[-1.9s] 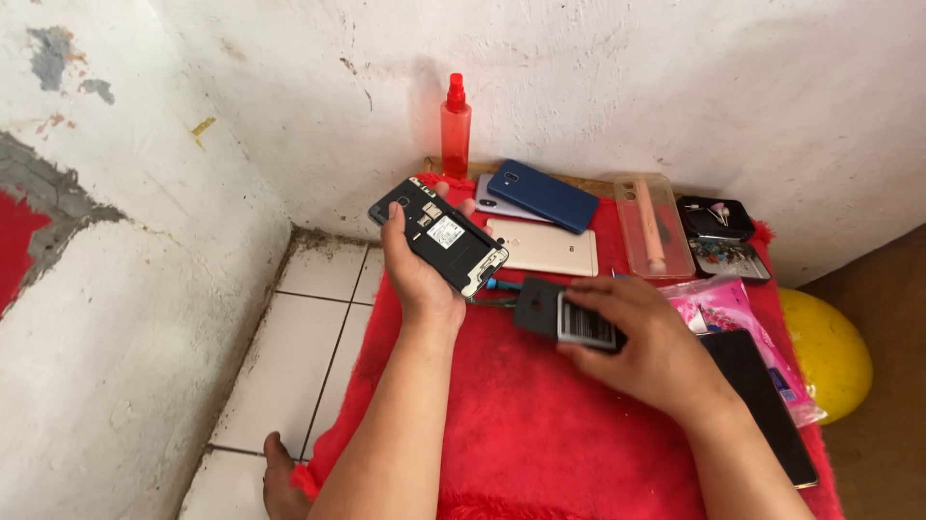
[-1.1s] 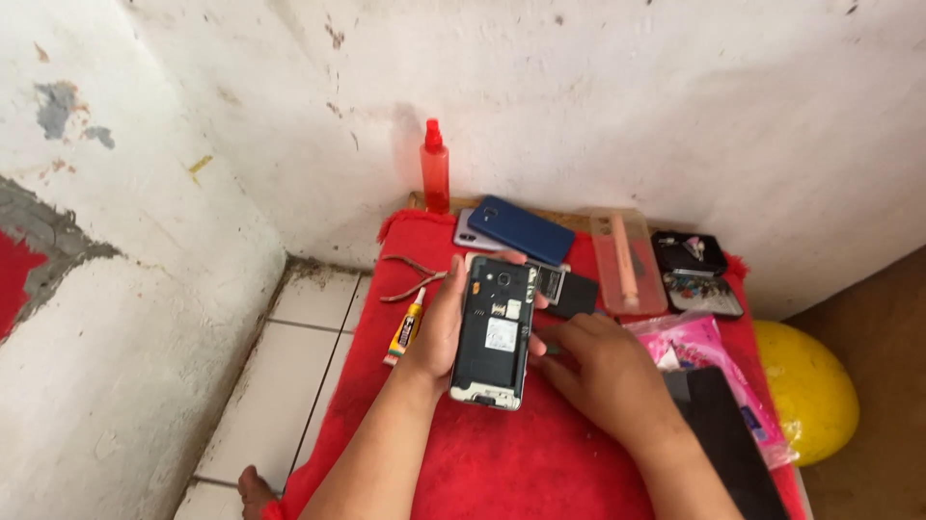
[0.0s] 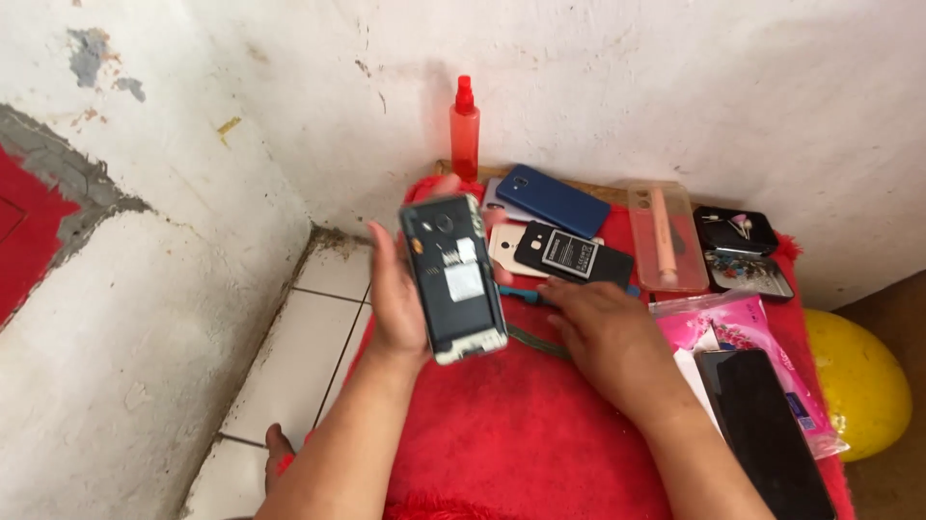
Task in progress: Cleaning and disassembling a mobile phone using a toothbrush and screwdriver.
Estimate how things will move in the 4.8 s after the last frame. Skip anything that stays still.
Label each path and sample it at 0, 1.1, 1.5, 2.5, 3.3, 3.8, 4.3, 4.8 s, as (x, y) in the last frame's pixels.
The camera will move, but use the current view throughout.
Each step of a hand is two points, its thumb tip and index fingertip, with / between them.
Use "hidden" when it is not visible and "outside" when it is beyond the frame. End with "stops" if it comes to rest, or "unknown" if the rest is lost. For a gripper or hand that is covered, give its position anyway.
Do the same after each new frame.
black phone with open back: (453, 277) (576, 356) (576, 353) (572, 356) (572, 358) (574, 356) (574, 355) (520, 304)
blue screwdriver: (538, 295) (674, 282) (668, 282) (663, 293) (659, 290) (667, 285) (669, 279) (622, 290)
left hand: (372, 221)/(455, 175) (545, 286)/(600, 268) (544, 285)/(595, 268) (549, 288)/(594, 276) (547, 289)/(593, 275) (547, 290)/(589, 275) (548, 288)/(587, 275) (515, 251)/(557, 223)
right hand: (557, 314)/(546, 287) (638, 291)/(782, 266) (629, 291)/(744, 258) (686, 304)/(737, 273) (649, 305)/(740, 264) (648, 302)/(757, 260) (660, 297)/(756, 253) (620, 299)/(631, 270)

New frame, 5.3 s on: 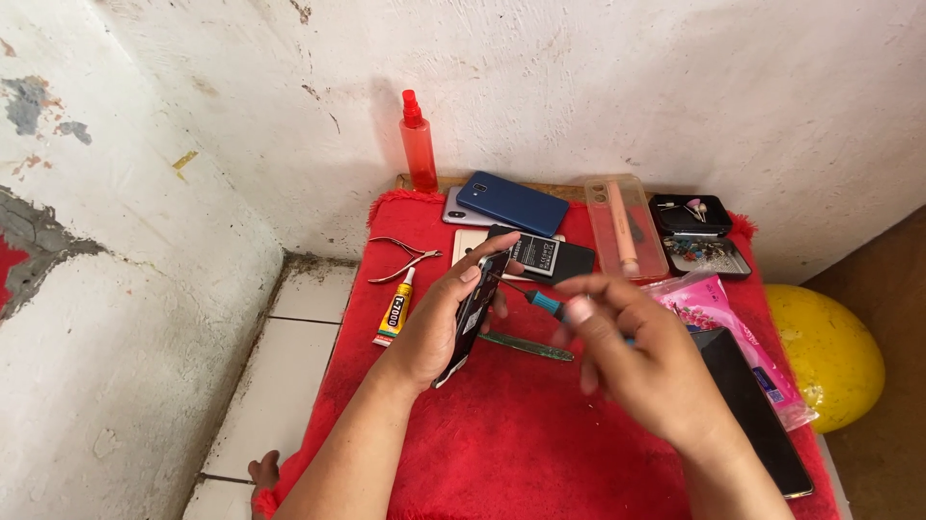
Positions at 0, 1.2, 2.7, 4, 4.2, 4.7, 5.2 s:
black phone with open back: (472, 318) (469, 315) (409, 280) (459, 299) (475, 308) (483, 312) (482, 315)
blue screwdriver: (557, 309) (561, 312) hidden (536, 303) (537, 313) (557, 298) (567, 313)
left hand: (473, 268)/(515, 235) (471, 270)/(514, 247) (359, 236)/(392, 207) (421, 248)/(472, 211) (444, 258)/(495, 220) (457, 267)/(514, 233) (481, 285)/(523, 254)
right hand: (561, 316)/(567, 318) (547, 316)/(549, 306) (574, 275)/(572, 267) (554, 312)/(534, 294) (548, 319)/(532, 296) (548, 303)/(552, 296) (556, 309)/(563, 299)

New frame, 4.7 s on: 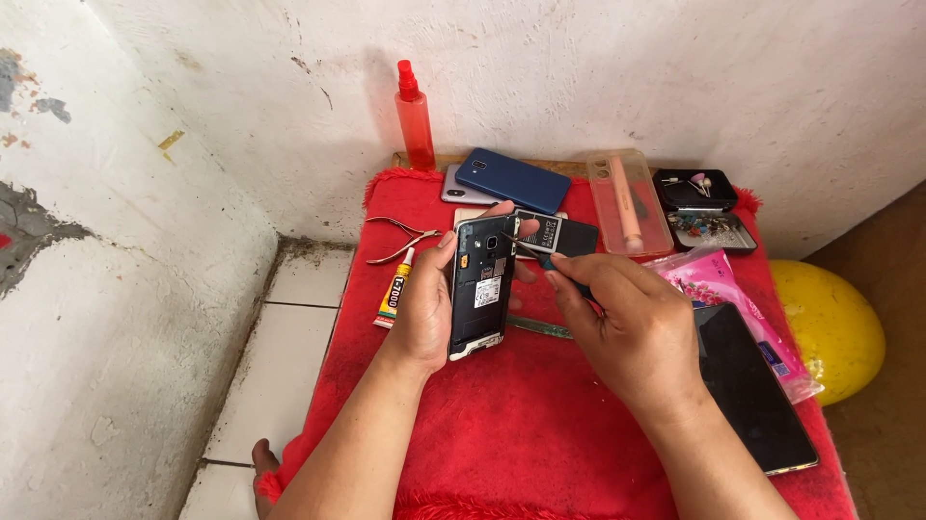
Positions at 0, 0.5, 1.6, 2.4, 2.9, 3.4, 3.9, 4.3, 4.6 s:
black phone with open back: (482, 286) (481, 288) (483, 285) (482, 286) (484, 287) (456, 280) (457, 286) (462, 295) (460, 293)
blue screwdriver: (557, 269) (567, 284) (577, 285) (570, 284) (573, 287) (617, 260) (611, 261) (606, 262) (602, 263)
left hand: (454, 239)/(513, 205) (479, 257)/(522, 225) (480, 249)/(518, 223) (478, 251)/(516, 225) (478, 250)/(516, 224) (431, 223)/(476, 196) (419, 223)/(479, 193) (426, 232)/(494, 201) (423, 233)/(497, 204)
right hand: (548, 274)/(552, 267) (556, 280)/(563, 270) (562, 286)/(563, 275) (553, 287)/(557, 263) (559, 288)/(563, 266) (609, 265)/(608, 251) (605, 255)/(595, 242) (595, 252)/(584, 242) (596, 268)/(599, 236)

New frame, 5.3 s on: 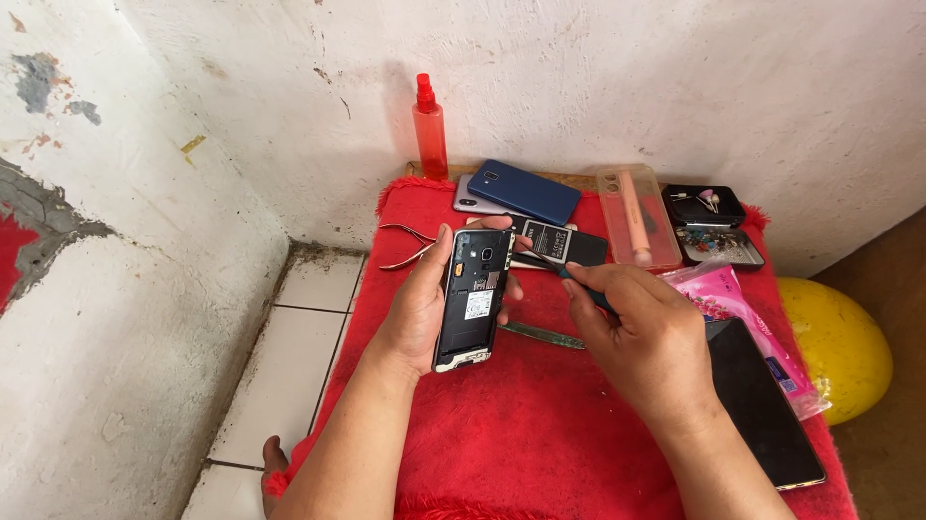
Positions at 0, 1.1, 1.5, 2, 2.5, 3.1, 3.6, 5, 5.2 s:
black phone with open back: (473, 299) (480, 333) (485, 323) (486, 324) (479, 322) (477, 328) (477, 324) stops
blue screwdriver: (582, 283) (578, 305) (583, 295) (581, 297) (577, 294) (578, 298) (578, 295) (575, 293) (589, 290)
green toothbrush: (518, 328) (518, 328) (525, 303) (530, 293) (528, 285) stops
left hand: (446, 229)/(510, 220) (491, 253)/(535, 278) (484, 244)/(533, 256) (489, 248)/(534, 260) (482, 240)/(534, 258) (490, 238)/(530, 265) (491, 237)/(538, 266) (485, 235)/(534, 260) (486, 234)/(522, 259)
right hand: (567, 283)/(568, 274) (584, 288)/(599, 272) (579, 294)/(596, 283) (571, 293)/(592, 279) (563, 305)/(584, 272) (575, 301)/(574, 288) (569, 305)/(570, 290) (565, 298)/(563, 289) (585, 298)/(579, 277)

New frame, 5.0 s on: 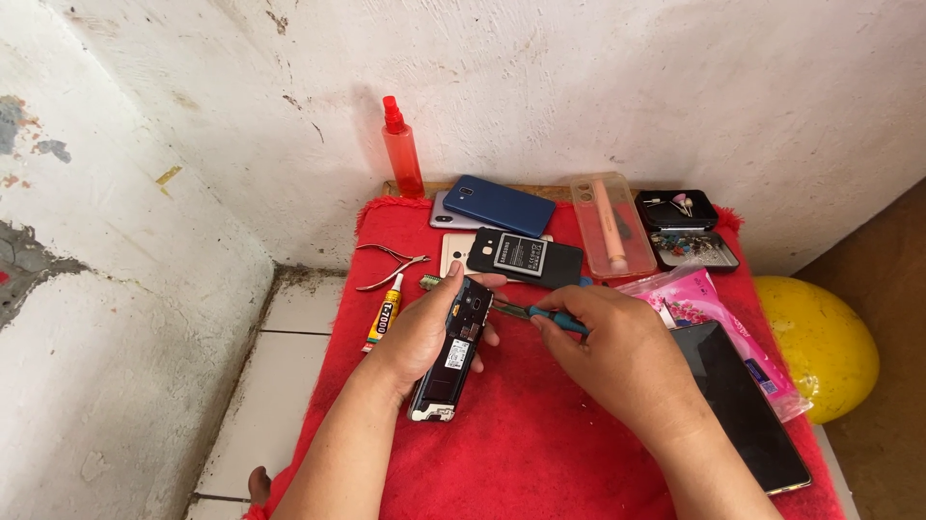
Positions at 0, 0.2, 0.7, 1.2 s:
blue screwdriver: (550, 316) (565, 312) (580, 285) hidden
left hand: (457, 263)/(510, 284) (458, 261)/(499, 282) (433, 250)/(485, 264) (424, 249)/(493, 252)
right hand: (540, 323)/(539, 313) (561, 321)/(555, 299) (595, 283)/(583, 264) (565, 274)/(576, 261)

